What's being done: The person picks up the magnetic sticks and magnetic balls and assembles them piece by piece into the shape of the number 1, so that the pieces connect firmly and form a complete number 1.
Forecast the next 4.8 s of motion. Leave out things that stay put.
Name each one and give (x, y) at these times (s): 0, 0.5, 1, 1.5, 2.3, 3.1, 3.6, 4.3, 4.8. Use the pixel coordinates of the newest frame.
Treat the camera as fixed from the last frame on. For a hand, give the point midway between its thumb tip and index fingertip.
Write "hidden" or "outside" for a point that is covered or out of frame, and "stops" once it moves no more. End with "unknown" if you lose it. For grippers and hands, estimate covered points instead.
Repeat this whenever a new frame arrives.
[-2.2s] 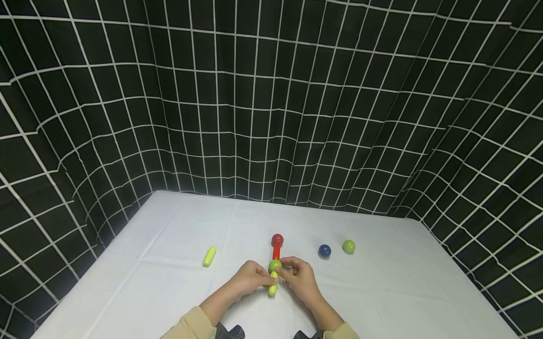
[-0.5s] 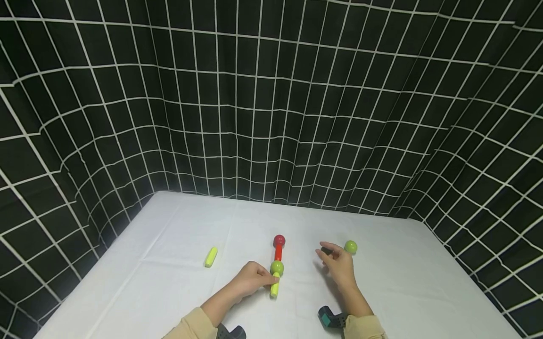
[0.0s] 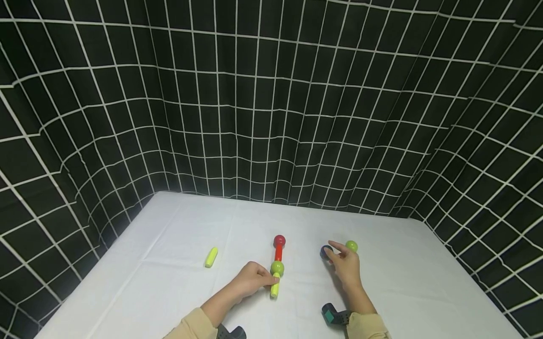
blue magnetic ball: (327, 252) (326, 252) (324, 252) (321, 254) (314, 263) (308, 277) (299, 289) (284, 303) (272, 310)
right hand: (333, 246) (334, 249) (330, 252) (326, 253) (319, 263) (312, 277) (303, 290) (287, 304) (275, 310)

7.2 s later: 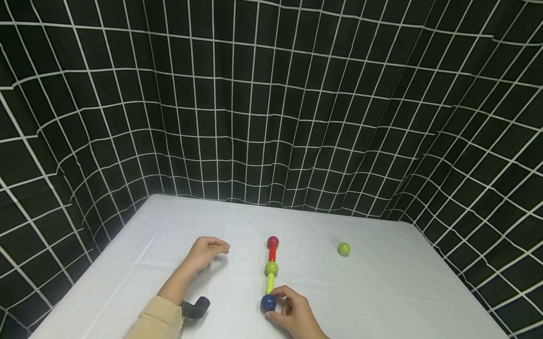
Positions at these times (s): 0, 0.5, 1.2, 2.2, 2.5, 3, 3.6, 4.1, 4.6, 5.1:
blue magnetic ball: (268, 303) (268, 303) (269, 303) (270, 301) (270, 298) (269, 289) (270, 281) stops
yellow magnetic stick: (206, 259) (206, 259) (208, 261) (222, 260) (235, 271) (241, 278) (250, 287) (255, 292) (256, 292) (266, 298)
red and green magnetic ball-and-stick chain: (271, 267) (271, 267) (271, 267) (271, 265) (272, 263) (272, 256) (271, 251) stops
left hand: (232, 247) (215, 246) (213, 259) (228, 258) (242, 268) (251, 277) (260, 285) (265, 290) (265, 291) (274, 296)
right hand: (272, 304) (272, 305) (272, 305) (273, 303) (273, 298) (274, 290) (273, 282) (273, 280) stops

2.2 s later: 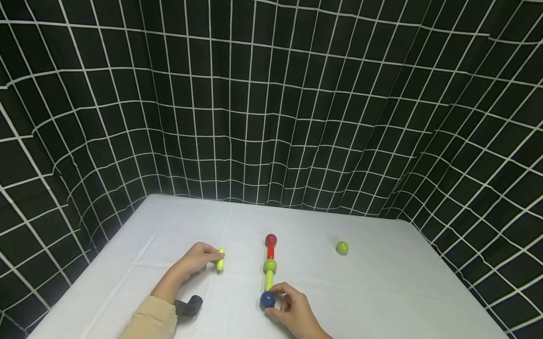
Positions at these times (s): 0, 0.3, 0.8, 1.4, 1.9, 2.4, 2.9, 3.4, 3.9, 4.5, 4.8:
blue magnetic ball: (268, 300) (269, 297) (268, 288) (268, 280) stops
yellow magnetic stick: (221, 260) (233, 270) (240, 277) (249, 286) (254, 291) (255, 291) (265, 297) stops
red and green magnetic ball-and-stick chain: (270, 265) (270, 262) (270, 255) (269, 250) stops
left hand: (227, 257) (241, 267) (249, 276) (258, 284) (264, 289) (264, 290) (272, 295) stops
right hand: (272, 302) (272, 297) (272, 289) (272, 281) (272, 279) (272, 277) (272, 277) (272, 276) (275, 274) (296, 260) (309, 253)

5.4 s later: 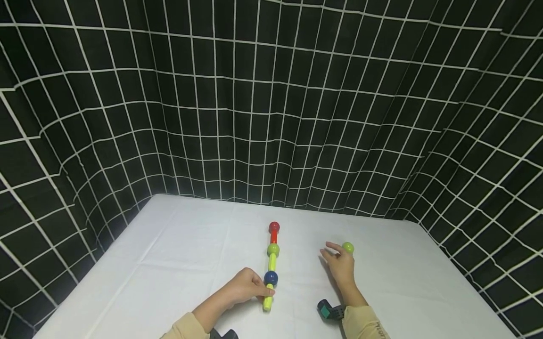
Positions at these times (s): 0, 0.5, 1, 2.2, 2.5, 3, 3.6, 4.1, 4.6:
green magnetic ball: (348, 248) (348, 248) (348, 248) (337, 251) (331, 257) (322, 268) (300, 292) (275, 316) (264, 321)
right hand: (330, 248) (345, 241) (352, 243) (343, 249) (337, 256) (326, 267) (302, 290) (278, 313) (267, 321)

